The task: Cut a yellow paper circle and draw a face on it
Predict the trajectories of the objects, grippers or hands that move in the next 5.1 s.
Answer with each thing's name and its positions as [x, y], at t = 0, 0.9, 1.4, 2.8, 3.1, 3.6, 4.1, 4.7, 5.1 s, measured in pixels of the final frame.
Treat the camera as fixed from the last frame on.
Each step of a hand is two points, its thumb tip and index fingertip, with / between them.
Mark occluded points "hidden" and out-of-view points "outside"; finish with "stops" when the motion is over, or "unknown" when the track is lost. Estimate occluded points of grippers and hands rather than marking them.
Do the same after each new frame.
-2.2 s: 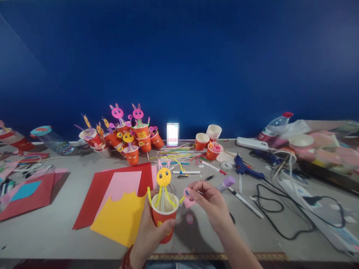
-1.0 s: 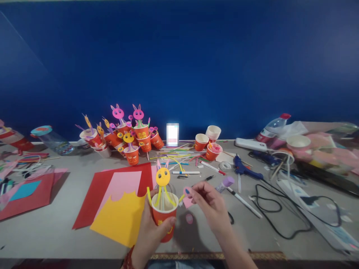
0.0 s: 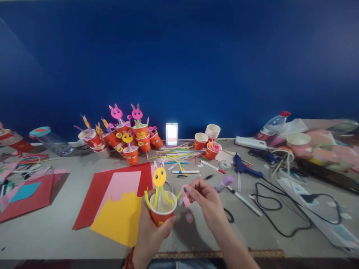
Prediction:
red paper cup puppet with yellow bunny: [163, 210] [164, 211] [163, 212] [165, 212] [166, 212] [164, 212] [175, 221] [178, 226] [178, 225]
pink paper circle with blue heart: [185, 190] [185, 190] [185, 190] [189, 193] [188, 194] [186, 195] [200, 211] stops
left hand: [171, 212]/[155, 194] [171, 212]/[156, 194] [172, 213]/[156, 195] [174, 222]/[157, 195] [174, 222]/[157, 195] [172, 219]/[156, 196] [182, 237]/[168, 199] [183, 237]/[171, 203] [183, 232]/[173, 201]
right hand: [186, 186]/[191, 193] [183, 186]/[187, 191] [183, 187]/[191, 182] [193, 186]/[193, 178] [189, 189]/[192, 178] [196, 191]/[190, 193] [175, 195]/[174, 187] [175, 198]/[174, 194] [175, 196]/[178, 195]

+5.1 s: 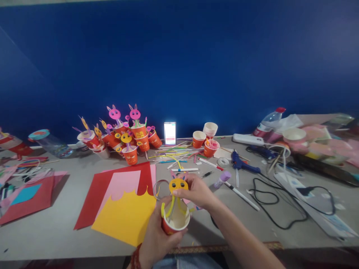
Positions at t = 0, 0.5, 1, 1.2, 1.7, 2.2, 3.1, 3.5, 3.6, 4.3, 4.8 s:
red paper cup puppet with yellow bunny: [176, 219] [176, 216] [163, 208] [160, 206] [152, 202] [146, 196] stops
pink paper circle with blue heart: [199, 208] [200, 205] [181, 190] [176, 188] [168, 184] [157, 180] stops
pink paper circle with blue heart: [187, 212] [187, 212] [187, 212] [187, 212] [186, 214] [178, 204] [173, 200] [173, 200] [174, 201] [174, 202] [174, 204]
left hand: [182, 227]/[172, 198] [182, 226]/[168, 195] [169, 208]/[158, 191] [164, 202]/[153, 187] [155, 197]/[139, 182] [171, 214]/[172, 213] [173, 211]/[174, 216] [173, 210]/[175, 217] [173, 210]/[174, 218] [173, 208]/[172, 213] [173, 207]/[174, 214]
right hand: [173, 192]/[176, 191] [176, 188]/[173, 187] [193, 215]/[189, 213] [196, 219]/[188, 215] [190, 217]/[188, 216] [178, 211]/[183, 208] [180, 210]/[175, 213] [180, 210]/[175, 215] [181, 209]/[177, 215] [185, 203]/[184, 205] [176, 206]/[181, 213]

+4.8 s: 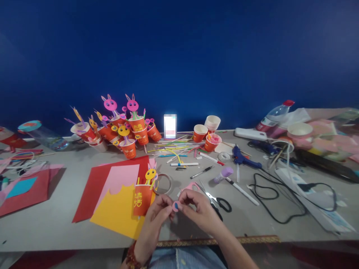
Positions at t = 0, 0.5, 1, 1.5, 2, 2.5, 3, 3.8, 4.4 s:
red paper cup puppet with yellow bunny: [143, 194] [143, 194] [143, 197] [156, 199] [175, 208] [179, 211] [178, 212] [179, 212] [179, 217]
pink paper circle with blue heart: [156, 176] [156, 176] [157, 177] [179, 191] [198, 200] [204, 206] [204, 207] [206, 210] [208, 213]
pink paper circle with blue heart: [176, 206] [173, 203] [174, 196] [189, 186] [178, 186] [170, 186] [169, 184] [169, 184] [171, 189]
left hand: [173, 204]/[173, 210] [172, 204]/[171, 208] [142, 192]/[131, 180] [158, 203]/[144, 183] [177, 213]/[162, 185] [180, 218]/[166, 189] [179, 219]/[164, 190] [179, 219]/[165, 190] [182, 224]/[169, 192]
right hand: [176, 203]/[181, 209] [176, 203]/[180, 205] [178, 195]/[179, 198] [192, 186]/[193, 191] [180, 183]/[184, 190] [172, 183]/[175, 189] [172, 181]/[172, 187] [171, 184]/[176, 186] [172, 190]/[172, 187]

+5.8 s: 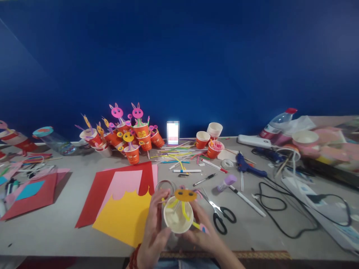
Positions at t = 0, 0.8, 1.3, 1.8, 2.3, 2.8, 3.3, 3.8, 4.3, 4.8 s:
red paper cup puppet with yellow bunny: [179, 214] [178, 221] [177, 224] [177, 222] [173, 221] [173, 220] [172, 218] [173, 216] [177, 210] [163, 198]
pink paper circle with blue heart: [204, 229] [204, 243] [203, 244] [204, 241] [200, 234] [199, 226] [198, 219] [197, 216] [201, 203] [176, 173]
pink paper circle with blue heart: hidden [161, 215] [159, 217] [160, 213] [158, 205] [158, 199] [158, 196] [158, 192] [163, 186] [146, 178]
right hand: [180, 234]/[177, 199] [179, 239]/[175, 205] [179, 245]/[176, 206] [178, 245]/[174, 207] [177, 243]/[176, 204] unknown

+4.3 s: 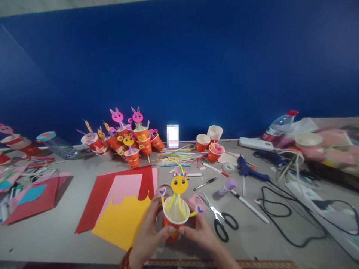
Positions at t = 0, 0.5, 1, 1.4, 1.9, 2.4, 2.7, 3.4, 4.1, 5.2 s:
red paper cup puppet with yellow bunny: [176, 216] [162, 204] [162, 204] [166, 207] [162, 204] [158, 202] [166, 206] [167, 208] [167, 209] [164, 196]
pink paper circle with blue heart: [200, 209] [175, 178] [174, 174] [187, 185] [183, 182] [179, 178] [186, 183] [187, 185] [187, 184] [177, 170]
pink paper circle with blue heart: [162, 191] [144, 183] [139, 186] [143, 189] [136, 188] [130, 187] [143, 189] [143, 192] [143, 191] [142, 177]
left hand: [171, 223]/[164, 198] [162, 202]/[163, 193] [165, 206]/[165, 194] [171, 218]/[170, 197] [165, 215]/[168, 196] [160, 213]/[163, 194] [169, 215]/[169, 201] [170, 217]/[170, 203] [170, 217]/[170, 201] [165, 197]/[167, 190]
right hand: [180, 231]/[172, 201] [181, 212]/[178, 198] [170, 226]/[165, 224] [173, 224]/[170, 232] [169, 227]/[167, 233] [170, 230]/[168, 237] [171, 224]/[169, 230] [173, 227]/[171, 235] [174, 230]/[172, 238] [171, 221]/[169, 232]

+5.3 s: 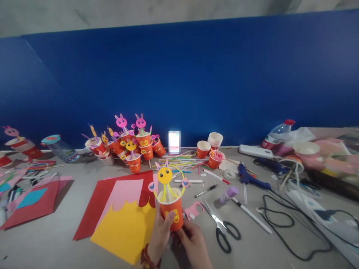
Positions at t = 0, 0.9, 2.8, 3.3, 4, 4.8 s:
red paper cup puppet with yellow bunny: [171, 206] [158, 199] [129, 150] stops
pink paper circle with blue heart: [186, 183] [175, 185] [132, 132] [132, 132] [132, 131] hidden
pink paper circle with blue heart: [151, 187] [140, 180] [113, 140] [113, 140] [113, 138] [116, 136]
left hand: [173, 207]/[172, 198] [157, 206]/[152, 191] [132, 152]/[125, 149] [131, 152]/[125, 150] [131, 152]/[125, 150] [122, 159]/[118, 154]

